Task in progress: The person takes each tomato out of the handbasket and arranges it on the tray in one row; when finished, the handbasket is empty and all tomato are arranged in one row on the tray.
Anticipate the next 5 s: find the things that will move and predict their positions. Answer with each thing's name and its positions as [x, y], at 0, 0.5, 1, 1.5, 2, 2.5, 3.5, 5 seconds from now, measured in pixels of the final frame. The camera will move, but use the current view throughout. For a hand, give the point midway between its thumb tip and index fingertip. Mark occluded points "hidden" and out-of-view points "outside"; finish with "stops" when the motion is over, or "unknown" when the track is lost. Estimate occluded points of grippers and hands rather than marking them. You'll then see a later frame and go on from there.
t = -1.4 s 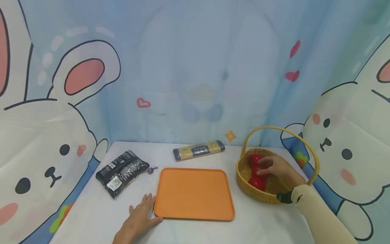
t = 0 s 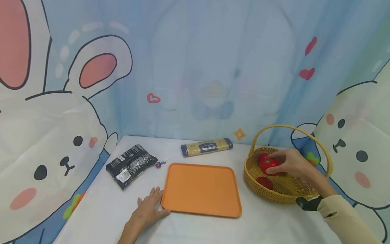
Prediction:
red tomato: [269, 165] [236, 169] [207, 172] [183, 180] [178, 180] stops
right hand: [274, 163] [242, 165] [214, 170] [192, 175] [187, 175] [188, 173] [271, 151] [268, 152]

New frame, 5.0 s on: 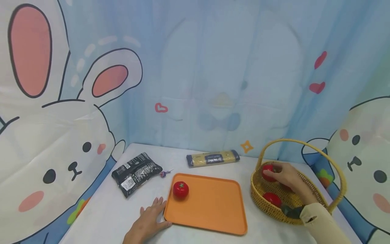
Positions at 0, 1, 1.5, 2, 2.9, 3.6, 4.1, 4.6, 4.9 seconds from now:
red tomato: [270, 173] [254, 169] [222, 175] [205, 186] [198, 191] stops
right hand: [276, 167] [261, 165] [231, 172] [213, 183] [208, 188] [230, 174] [282, 163] [291, 178] [289, 183]

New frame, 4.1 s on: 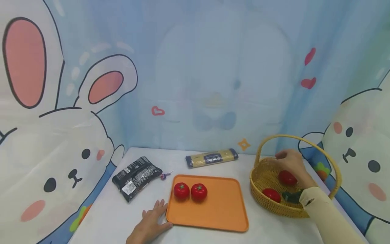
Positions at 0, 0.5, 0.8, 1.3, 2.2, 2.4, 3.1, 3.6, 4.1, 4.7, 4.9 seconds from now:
red tomato: [288, 178] [285, 176] [283, 179] [279, 177] [255, 179] [246, 182] [223, 192] [218, 193] stops
right hand: [280, 158] [289, 173] [288, 178] [285, 176] [258, 177] [249, 181] [229, 189] [223, 191] [223, 190] [249, 182] [264, 175]

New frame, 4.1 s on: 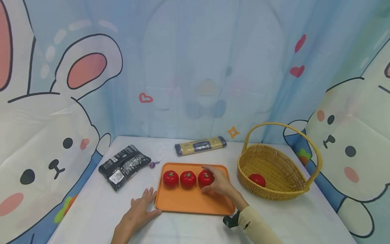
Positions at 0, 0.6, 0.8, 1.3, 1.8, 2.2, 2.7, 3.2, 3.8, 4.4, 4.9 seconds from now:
red tomato: [257, 181] [257, 181] [257, 181] [257, 181] [258, 179] [259, 174] [257, 169] [247, 169] [235, 171] [224, 179] [222, 182]
right hand: [212, 176] [237, 169] [251, 161] [261, 170] [264, 173] [267, 170] [261, 168] [251, 170] [240, 170] [231, 178] [228, 181]

